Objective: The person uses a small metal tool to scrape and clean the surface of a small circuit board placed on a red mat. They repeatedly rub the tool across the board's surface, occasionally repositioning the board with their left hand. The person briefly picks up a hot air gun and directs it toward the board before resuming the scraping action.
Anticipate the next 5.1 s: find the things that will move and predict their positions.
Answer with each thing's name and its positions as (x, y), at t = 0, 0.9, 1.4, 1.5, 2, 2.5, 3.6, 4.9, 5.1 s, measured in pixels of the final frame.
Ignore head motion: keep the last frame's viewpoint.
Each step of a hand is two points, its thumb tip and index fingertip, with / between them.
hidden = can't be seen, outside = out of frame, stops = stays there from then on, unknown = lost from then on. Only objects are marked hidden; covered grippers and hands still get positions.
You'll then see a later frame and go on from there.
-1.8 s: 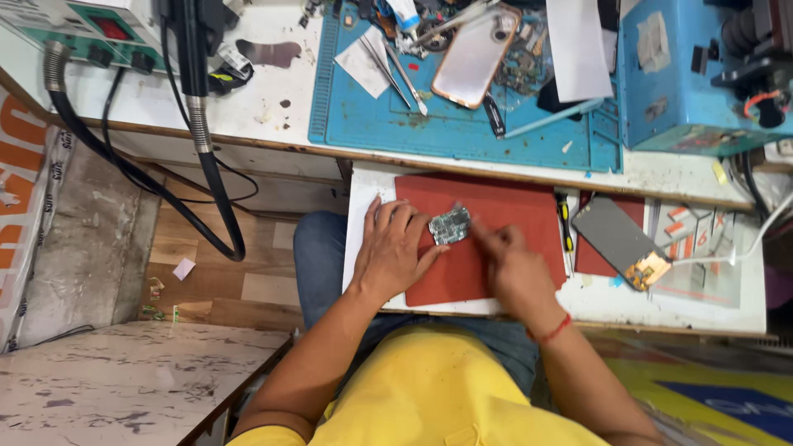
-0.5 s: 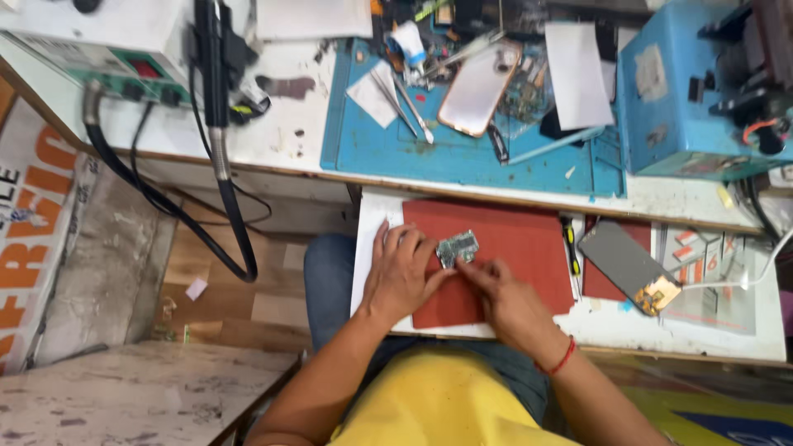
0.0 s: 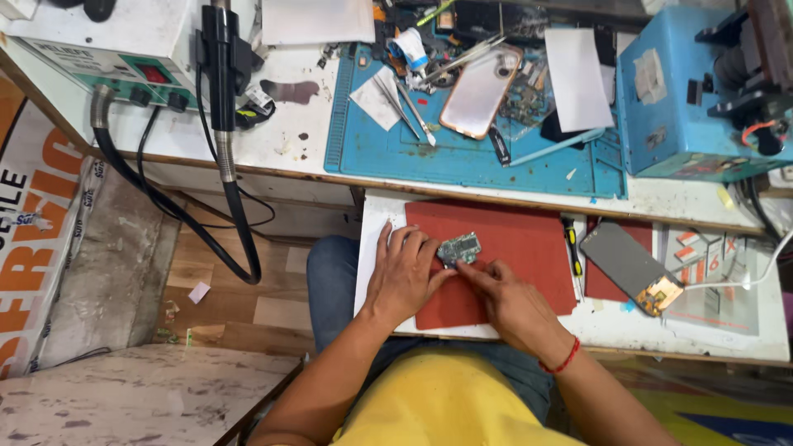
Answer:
purple and teal toothbrush: (452, 255) (469, 228) (475, 224) (453, 250) (454, 248) (455, 248) (476, 224) (471, 230) (471, 223)
right hand: (495, 286)/(463, 250) (492, 272)/(468, 235) (495, 268)/(473, 233) (490, 279)/(463, 242) (492, 279)/(470, 249) (492, 279)/(468, 247) (499, 274)/(478, 243) (491, 262)/(469, 230) (491, 267)/(466, 234)

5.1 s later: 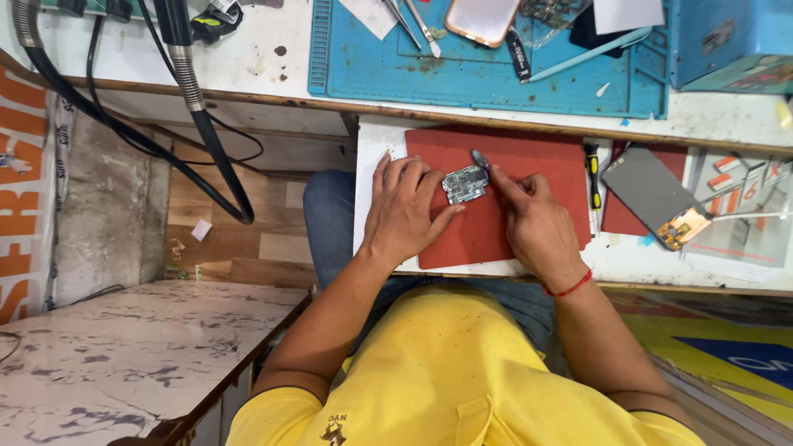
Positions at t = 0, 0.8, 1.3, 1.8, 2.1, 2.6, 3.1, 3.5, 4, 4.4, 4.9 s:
purple and teal toothbrush: (482, 161) (481, 162) (478, 165) (474, 170) (464, 189) (464, 187) (461, 194) (482, 161) (480, 161) (470, 180) (469, 181)

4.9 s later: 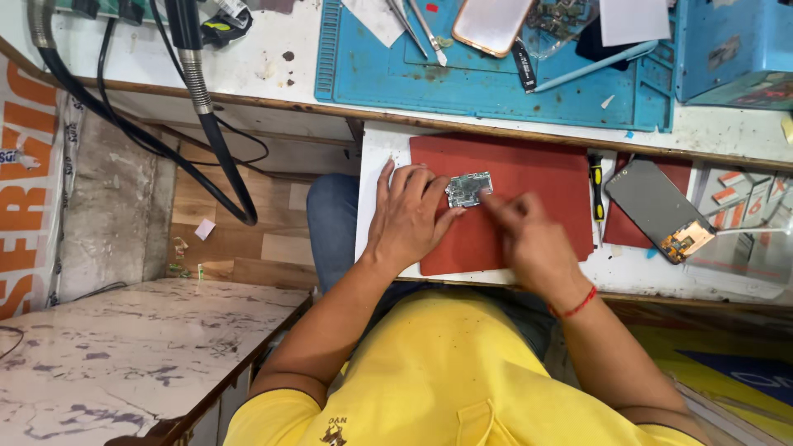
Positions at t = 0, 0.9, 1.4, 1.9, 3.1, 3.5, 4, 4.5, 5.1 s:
purple and teal toothbrush: (472, 187) (474, 190) (472, 190) (462, 195) (467, 195) (486, 169) (487, 172) (485, 173) (480, 183)
right hand: (503, 221)/(478, 185) (509, 223)/(488, 188) (511, 225)/(486, 186) (506, 229)/(479, 193) (510, 229)/(482, 193) (518, 228)/(492, 191) (514, 229)/(494, 189) (509, 226)/(492, 186) (508, 227)/(487, 191)

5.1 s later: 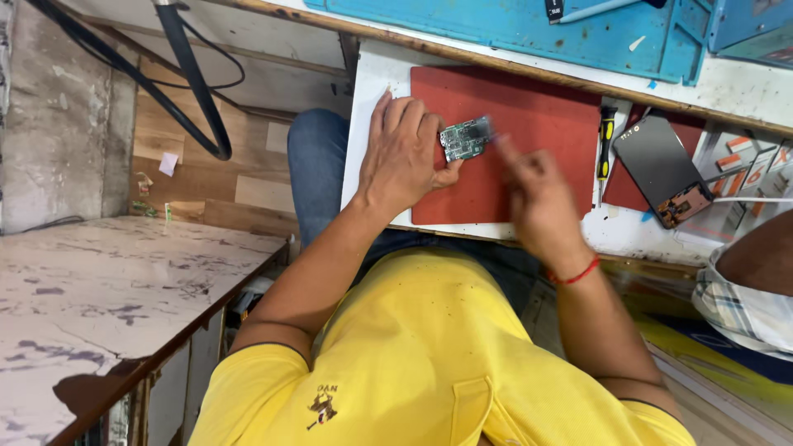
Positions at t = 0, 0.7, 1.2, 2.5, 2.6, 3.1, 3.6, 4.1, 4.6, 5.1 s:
purple and teal toothbrush: (488, 130) (465, 119) (464, 135) (445, 145) (466, 119) (474, 117) (472, 119) (466, 138) (471, 148) (470, 137)
right hand: (513, 181)/(496, 139) (495, 170)/(472, 132) (495, 180)/(472, 144) (489, 182)/(461, 145) (496, 181)/(469, 142) (502, 179)/(478, 141) (493, 168)/(476, 134) (504, 178)/(482, 141) (516, 189)/(482, 158) (508, 175)/(482, 140)

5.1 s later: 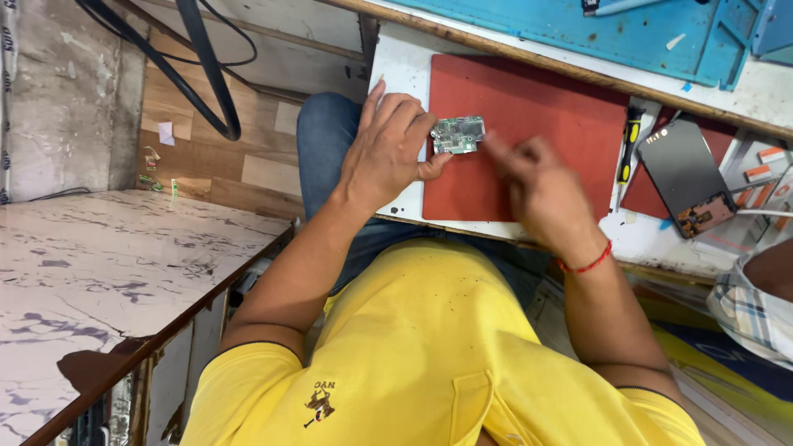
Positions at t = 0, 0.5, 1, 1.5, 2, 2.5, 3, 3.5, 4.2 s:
purple and teal toothbrush: (475, 131) (452, 146) (452, 137) (451, 151) (450, 133) (452, 156) (455, 147) (461, 142) (449, 152)
left hand: (444, 158)/(433, 123) (442, 157)/(429, 122) (440, 161)/(430, 122) (446, 166)/(432, 123) (446, 159)/(432, 118) (446, 171)/(431, 134) (446, 166)/(437, 123) (448, 174)/(436, 122) (437, 167)/(430, 115)
right hand: (512, 173)/(487, 136) (505, 184)/(472, 145) (496, 175)/(468, 139) (488, 180)/(465, 144) (497, 189)/(470, 146) (490, 195)/(464, 152) (491, 187)/(468, 142) (491, 188)/(460, 145) (490, 186)/(458, 148)

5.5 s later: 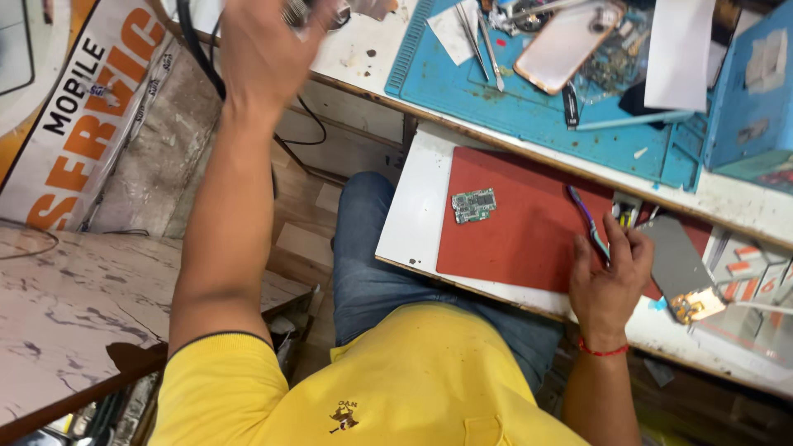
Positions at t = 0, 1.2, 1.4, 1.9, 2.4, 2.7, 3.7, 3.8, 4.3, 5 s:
small green circuit board: (473, 206) (473, 206) (473, 206) (487, 197) (487, 197) (484, 198) stops
black hot air gun with hose: hidden (408, 204) (407, 210) (421, 220) (425, 223) (420, 215) (441, 203) (442, 192) (382, 100) outside
left hand: (345, 43)/(330, 34) (426, 208)/(430, 194) (430, 212)/(431, 198) (435, 217)/(431, 200) (444, 223)/(436, 202) (443, 222)/(435, 198) (407, 218)/(420, 190) (378, 192)/(391, 183) unknown
right hand: (575, 234)/(606, 211) (521, 217)/(526, 184) (514, 216)/(509, 179) (507, 215)/(507, 186) (508, 211)/(505, 184) (507, 211)/(503, 182) (472, 219)/(472, 180) (491, 205)/(501, 171) (493, 273)/(497, 265) (663, 270)/(764, 278)

